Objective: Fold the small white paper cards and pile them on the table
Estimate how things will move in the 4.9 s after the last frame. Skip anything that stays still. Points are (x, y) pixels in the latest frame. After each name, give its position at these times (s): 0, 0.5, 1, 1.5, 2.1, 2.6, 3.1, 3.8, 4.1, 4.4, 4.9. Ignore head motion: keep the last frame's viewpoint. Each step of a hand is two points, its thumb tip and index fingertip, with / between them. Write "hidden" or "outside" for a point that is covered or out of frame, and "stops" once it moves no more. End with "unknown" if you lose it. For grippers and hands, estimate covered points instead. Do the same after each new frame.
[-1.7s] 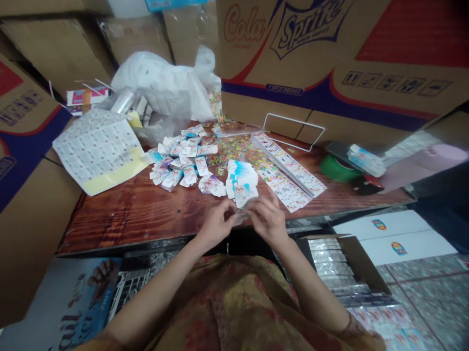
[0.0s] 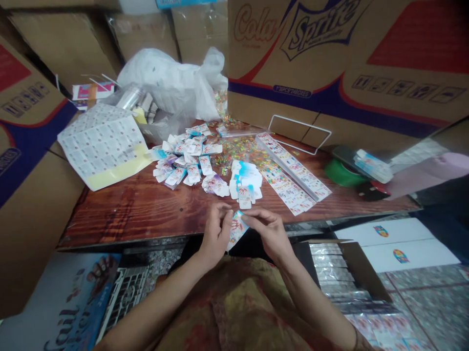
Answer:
small white and blue paper card: (236, 229) (232, 234) (188, 151) hidden hidden hidden hidden hidden hidden hidden hidden
small white and blue paper card: (245, 197) (245, 197) (245, 192) (239, 198) (241, 212) (247, 226) (239, 228) (234, 229) (210, 192) (184, 147) hidden
small white and blue paper card: hidden hidden hidden hidden hidden hidden hidden hidden hidden (242, 187) (239, 200)
left hand: (230, 214)/(230, 210) (229, 215)/(229, 213) (190, 151)/(180, 145) (241, 204)/(243, 205) (241, 225)/(247, 221) (261, 240)/(250, 229) (237, 212)/(237, 212) (231, 213)/(233, 211) (203, 174)/(206, 177) (191, 153)/(183, 141) (241, 205)/(243, 202)
right hand: (242, 218)/(242, 216) (241, 225)/(237, 225) (239, 199)/(251, 179) (246, 200)/(249, 189) (239, 219)/(239, 225) (247, 222)/(249, 217) (252, 220)/(242, 214) (242, 223)/(233, 218) (240, 202)/(240, 188) (245, 196)/(248, 188) (245, 200)/(248, 196)

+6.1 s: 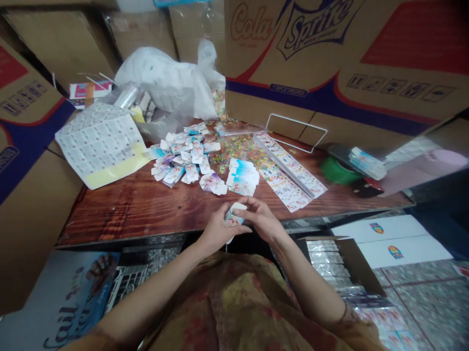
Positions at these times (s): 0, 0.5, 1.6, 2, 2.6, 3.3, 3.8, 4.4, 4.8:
small white and blue paper card: (234, 216) (231, 222) (187, 142) hidden hidden hidden hidden hidden hidden
small white and blue paper card: hidden hidden (241, 180) (239, 188) (237, 204) (235, 214) (235, 216) (236, 220) (232, 221)
left hand: (249, 228)/(238, 216) (225, 206)/(227, 205) (191, 145)/(185, 135) (235, 194)/(232, 190) (234, 207)/(236, 209) (247, 223)/(240, 221) (241, 209)/(235, 202) (232, 208)/(233, 205) (230, 208)/(231, 204)
right hand: (235, 211)/(238, 208) (238, 212)/(234, 210) (242, 190)/(245, 181) (243, 188)/(247, 189) (239, 199)/(237, 198) (244, 211)/(247, 209) (241, 204)/(242, 205) (242, 210)/(242, 207) (238, 210)/(236, 210)

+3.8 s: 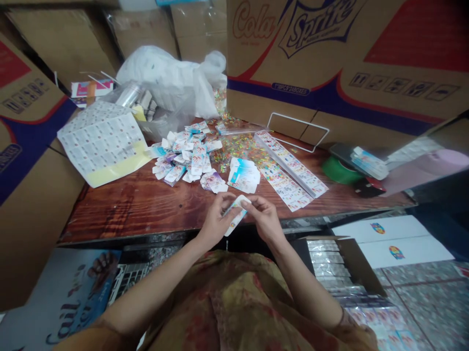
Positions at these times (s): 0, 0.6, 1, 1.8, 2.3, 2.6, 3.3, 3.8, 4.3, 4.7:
small white and blue paper card: (235, 214) (236, 219) (233, 220) (188, 143) hidden hidden hidden hidden hidden hidden
small white and blue paper card: hidden hidden hidden hidden (243, 183) (243, 187) (244, 190) (241, 195) stops
left hand: (241, 208)/(236, 200) (233, 207)/(234, 203) (230, 207)/(232, 202) (194, 145)/(189, 137) (233, 193)/(232, 190) (239, 190)/(238, 193) (239, 189)/(236, 189) (239, 193)/(237, 195) (238, 197)/(240, 196) (249, 207)/(252, 205)
right hand: (242, 202)/(242, 204) (243, 209)/(242, 205) (239, 209)/(236, 208) (242, 184)/(246, 174) (246, 180)/(247, 181) (249, 184)/(249, 184) (252, 187)/(252, 192) (247, 188)/(245, 179) (245, 187)/(246, 186) (249, 196)/(245, 202)

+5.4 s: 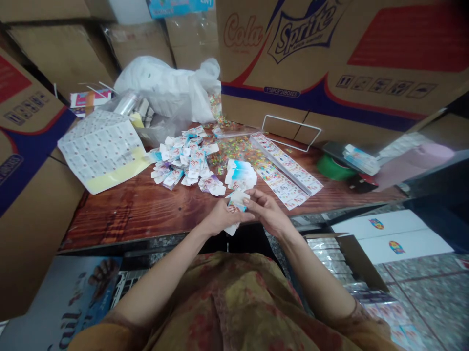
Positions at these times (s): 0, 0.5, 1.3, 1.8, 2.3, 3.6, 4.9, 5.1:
small white and blue paper card: (234, 212) (229, 225) (232, 232) (239, 216) (236, 219) (182, 156) hidden hidden
left hand: (256, 216)/(245, 211) (238, 217)/(239, 224) (245, 220)/(241, 229) (254, 224)/(241, 210) (233, 205)/(237, 207) (186, 154)/(182, 151) (235, 205)/(237, 201) (237, 205)/(238, 203)
right hand: (244, 200)/(244, 197) (240, 211)/(237, 199) (251, 209)/(244, 208) (246, 211)/(248, 208) (246, 212)/(241, 209) (237, 202)/(232, 186) (230, 196)/(228, 197) (231, 195)/(231, 199)

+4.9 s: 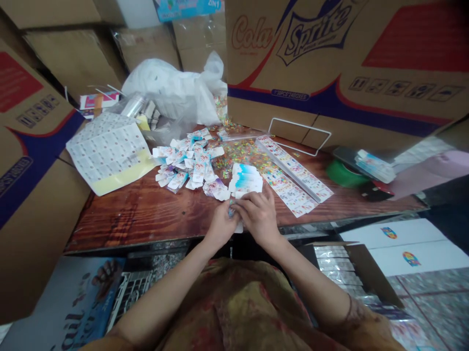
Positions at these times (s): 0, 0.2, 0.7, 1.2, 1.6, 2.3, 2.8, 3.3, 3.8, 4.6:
small white and blue paper card: (234, 212) (236, 214) (239, 208) (239, 224) (241, 225) (238, 228) (241, 230) (233, 238) (183, 150) hidden
left hand: (240, 212)/(243, 208) (242, 212)/(243, 210) (246, 225)/(245, 226) (258, 237)/(246, 230) (238, 210)/(237, 211) (236, 214)/(238, 216) (235, 215)/(236, 211) (228, 219)/(233, 218) (188, 158)/(179, 150) (226, 188)/(220, 179)
right hand: (235, 203)/(234, 204) (236, 202)/(237, 206) (238, 215)/(237, 221) (242, 218)/(243, 212) (249, 212)/(247, 206) (248, 218)/(241, 213) (245, 220)/(245, 216) (239, 230)/(232, 229) (245, 195)/(244, 189) (244, 193)/(247, 182)

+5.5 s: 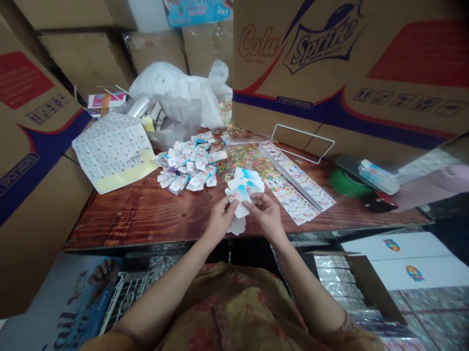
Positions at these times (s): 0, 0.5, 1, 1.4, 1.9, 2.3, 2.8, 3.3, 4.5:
small white and blue paper card: (239, 198) (240, 213) (236, 228) (237, 225) (236, 230) (238, 231) (237, 232) (235, 232) hidden
stack of white and purple paper cards: (234, 223) (234, 223) (234, 223) (234, 223) (234, 223) (234, 223) (234, 223) (234, 223) (225, 213)
left hand: (238, 201)/(239, 201) (239, 219)/(237, 221) (248, 241)/(243, 240) (254, 232)/(243, 229) (232, 217)/(236, 218) (231, 220)/(233, 219) (232, 222)/(233, 224) (230, 219)/(231, 222) (222, 219)/(218, 212)
right hand: (246, 201)/(249, 195) (245, 214)/(240, 216) (247, 229)/(248, 229) (241, 219)/(244, 216) (246, 217)/(241, 221) (242, 223)/(240, 218) (241, 222)/(238, 220) (243, 224)/(237, 224) (227, 212)/(232, 209)

